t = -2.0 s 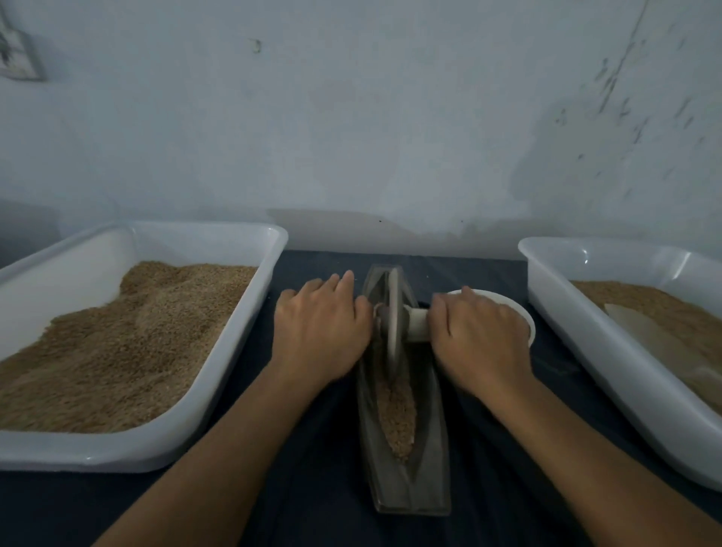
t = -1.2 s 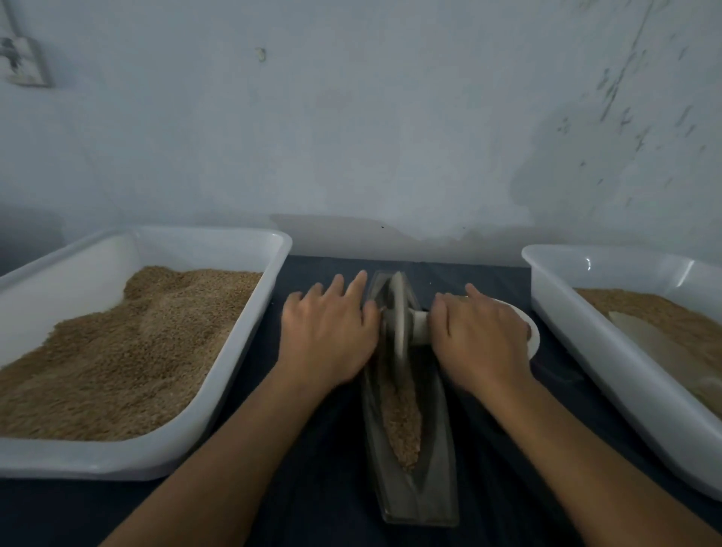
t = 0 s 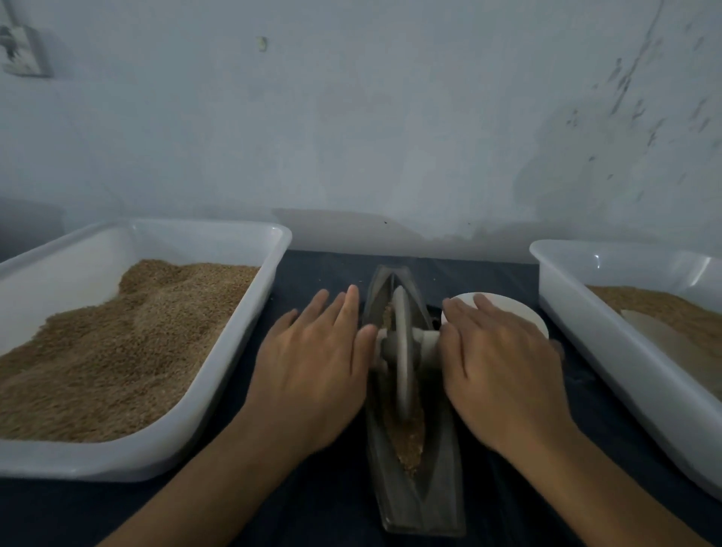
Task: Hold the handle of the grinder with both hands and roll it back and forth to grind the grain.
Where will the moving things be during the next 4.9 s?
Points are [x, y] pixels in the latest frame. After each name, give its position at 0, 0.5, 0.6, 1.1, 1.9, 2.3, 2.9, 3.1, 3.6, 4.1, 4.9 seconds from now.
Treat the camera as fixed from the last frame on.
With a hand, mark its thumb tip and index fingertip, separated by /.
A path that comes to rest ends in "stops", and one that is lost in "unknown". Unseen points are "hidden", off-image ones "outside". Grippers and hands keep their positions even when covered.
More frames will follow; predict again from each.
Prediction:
metal grinding wheel with axle handles: [404, 348] [406, 300] [403, 309] [406, 320] [402, 311] [411, 350] [397, 309] [410, 352] [403, 301] [405, 345] [407, 342]
left hand: [367, 321]/[356, 288] [370, 256]/[360, 241] [372, 265]/[359, 250] [375, 279]/[361, 258] [370, 272]/[358, 258] [376, 322]/[353, 289] [357, 283]/[350, 309] [368, 324]/[351, 296] [363, 270]/[349, 288] [369, 312]/[357, 283] [371, 309]/[358, 285]
right hand: [454, 324]/[451, 312] [451, 275]/[448, 279] [450, 283]/[444, 288] [449, 292]/[443, 298] [445, 280]/[441, 284] [458, 326]/[453, 309] [438, 280]/[437, 307] [458, 328]/[457, 312] [445, 281]/[440, 310] [452, 318]/[448, 307] [451, 314]/[446, 307]

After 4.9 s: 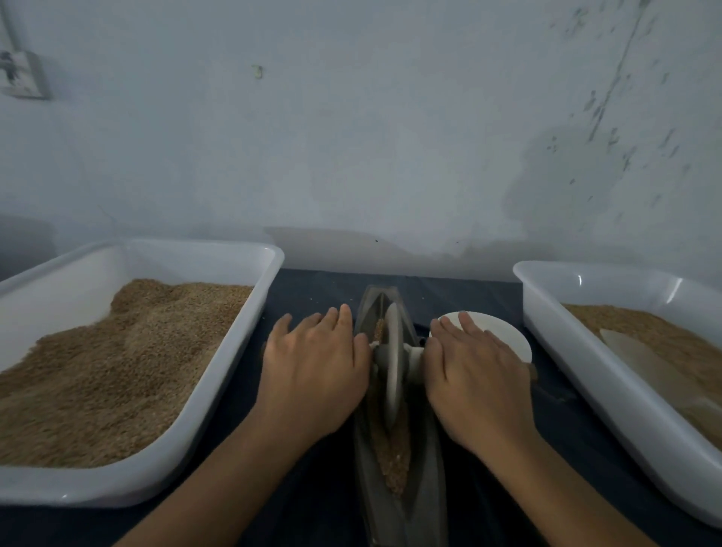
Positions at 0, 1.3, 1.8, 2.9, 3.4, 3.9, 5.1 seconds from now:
metal grinding wheel with axle handles: [394, 362] [394, 350] [388, 330] [383, 341] [390, 338] [392, 376] [385, 321]
left hand: [359, 330]/[348, 306] [358, 320]/[341, 301] [346, 309]/[334, 334] [347, 315]/[342, 327] [353, 314]/[344, 303] [352, 350]/[340, 322] [345, 296]/[341, 312]
right hand: [436, 335]/[432, 327] [431, 322]/[424, 310] [423, 300]/[417, 296] [425, 311]/[420, 308] [430, 309]/[425, 300] [434, 354]/[428, 326] [421, 295]/[423, 334]

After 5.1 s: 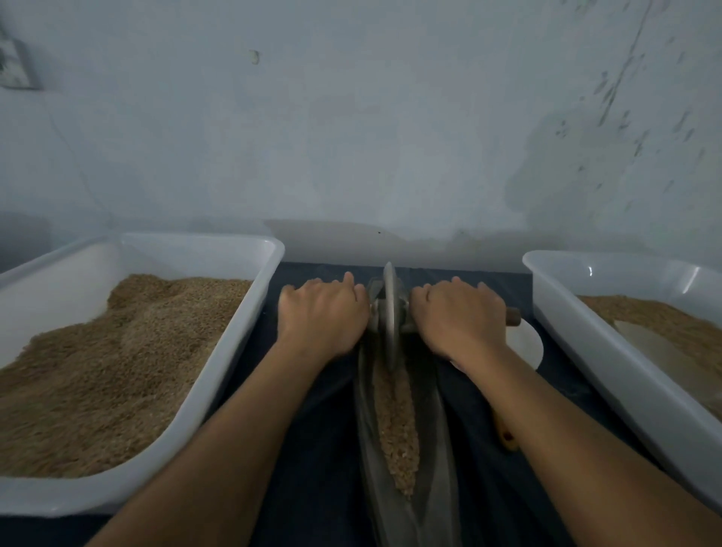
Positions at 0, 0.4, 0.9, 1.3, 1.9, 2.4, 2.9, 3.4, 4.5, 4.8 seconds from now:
metal grinding wheel with axle handles: [390, 315] [406, 375] [384, 313] [401, 374] [393, 327] [394, 352] [394, 334] [394, 339] [384, 317] [398, 367]
left hand: [349, 288]/[344, 305] [366, 349]/[350, 308] [349, 288]/[346, 303] [366, 341]/[346, 315] [349, 301]/[341, 318] [353, 321]/[335, 346] [346, 302]/[333, 330] [351, 307]/[336, 328] [350, 289]/[338, 315] [350, 347]/[342, 360]
right hand: [428, 287]/[430, 328] [448, 349]/[441, 319] [425, 279]/[434, 324] [447, 345]/[439, 328] [435, 298]/[438, 324] [441, 327]/[451, 345] [440, 308]/[455, 327] [440, 319]/[457, 339] [426, 283]/[446, 314] [455, 334]/[467, 371]

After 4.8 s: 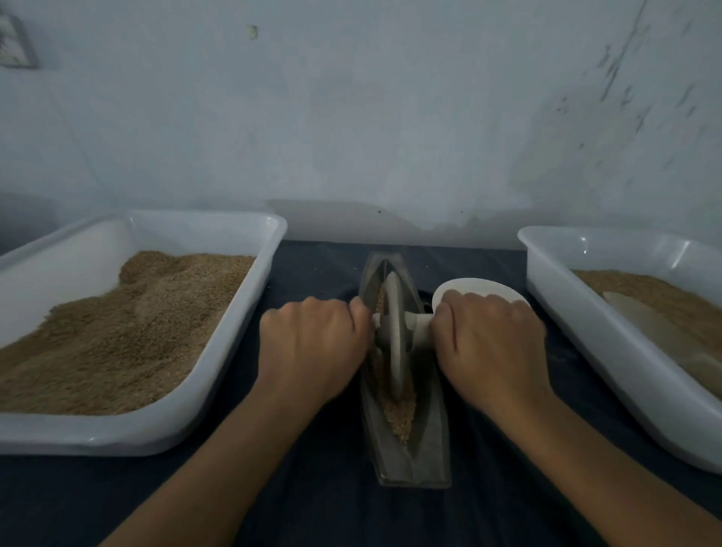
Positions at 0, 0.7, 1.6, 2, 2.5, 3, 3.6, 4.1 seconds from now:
metal grinding wheel with axle handles: [396, 332] [395, 293] [388, 293] [396, 325] [392, 293] [395, 323] [387, 307] [390, 310]
left hand: [350, 313]/[344, 326] [359, 256]/[341, 283] [350, 269]/[335, 289] [342, 297]/[340, 317] [350, 263]/[334, 285] [339, 305]/[334, 324] [344, 279]/[336, 298] [342, 285]/[339, 300]
right hand: [449, 301]/[460, 335] [434, 269]/[444, 294] [428, 258]/[445, 288] [445, 292]/[454, 331] [433, 261]/[446, 290] [444, 289]/[451, 327] [435, 275]/[449, 313] [435, 277]/[454, 315]

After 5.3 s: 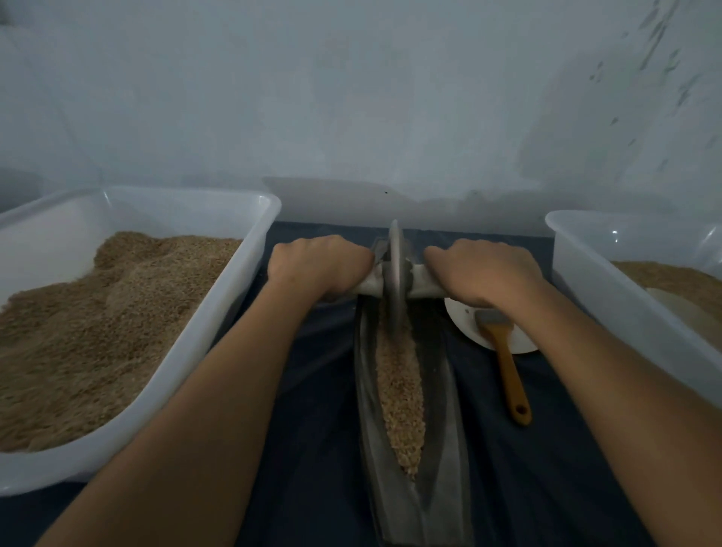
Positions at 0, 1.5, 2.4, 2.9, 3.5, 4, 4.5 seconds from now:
metal grinding wheel with axle handles: [396, 279] [402, 333] [398, 315] [398, 294] [402, 317] [395, 288] [391, 297]
left hand: [352, 267]/[344, 275] [332, 299]/[327, 335] [342, 289]/[336, 313] [350, 263]/[334, 283] [325, 301]/[328, 323] [350, 257]/[331, 279] [345, 270]/[335, 285]
right hand: [439, 248]/[454, 280] [467, 293]/[480, 338] [457, 280]/[475, 321] [444, 257]/[465, 296] [462, 284]/[478, 334] [441, 252]/[464, 288] [440, 254]/[464, 295]

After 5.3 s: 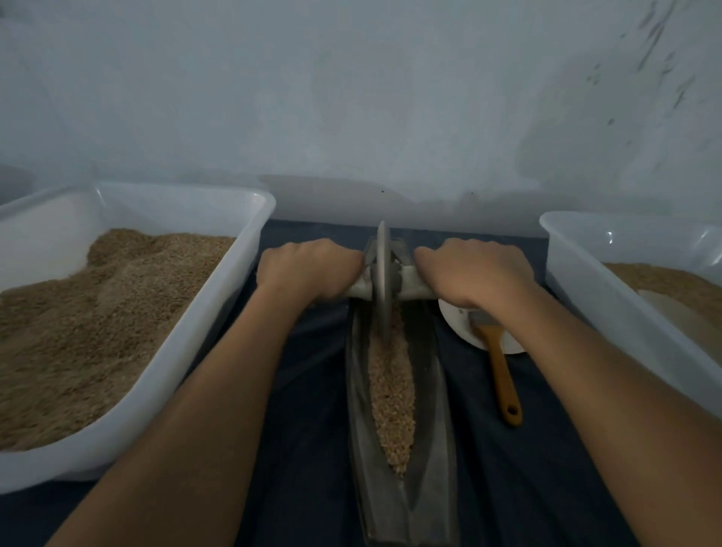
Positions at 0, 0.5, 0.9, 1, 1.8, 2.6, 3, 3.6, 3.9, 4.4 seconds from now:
metal grinding wheel with axle handles: [384, 281] [394, 324] [393, 293] [388, 281] [391, 321] [388, 311] [395, 349] [390, 318] [398, 333] [392, 319]
left hand: [343, 264]/[333, 276] [329, 288]/[325, 327] [355, 255]/[329, 281] [352, 254]/[333, 270] [307, 290]/[328, 303] [332, 294]/[330, 306] [329, 323]/[320, 357] [343, 298]/[333, 315] [347, 301]/[339, 314] [348, 293]/[335, 319]
right hand: [425, 247]/[446, 279] [455, 291]/[469, 341] [439, 264]/[458, 298] [434, 245]/[452, 280] [455, 286]/[466, 333] [446, 276]/[466, 322] [461, 307]/[467, 346] [447, 284]/[451, 322] [454, 301]/[441, 317] [452, 290]/[437, 300]

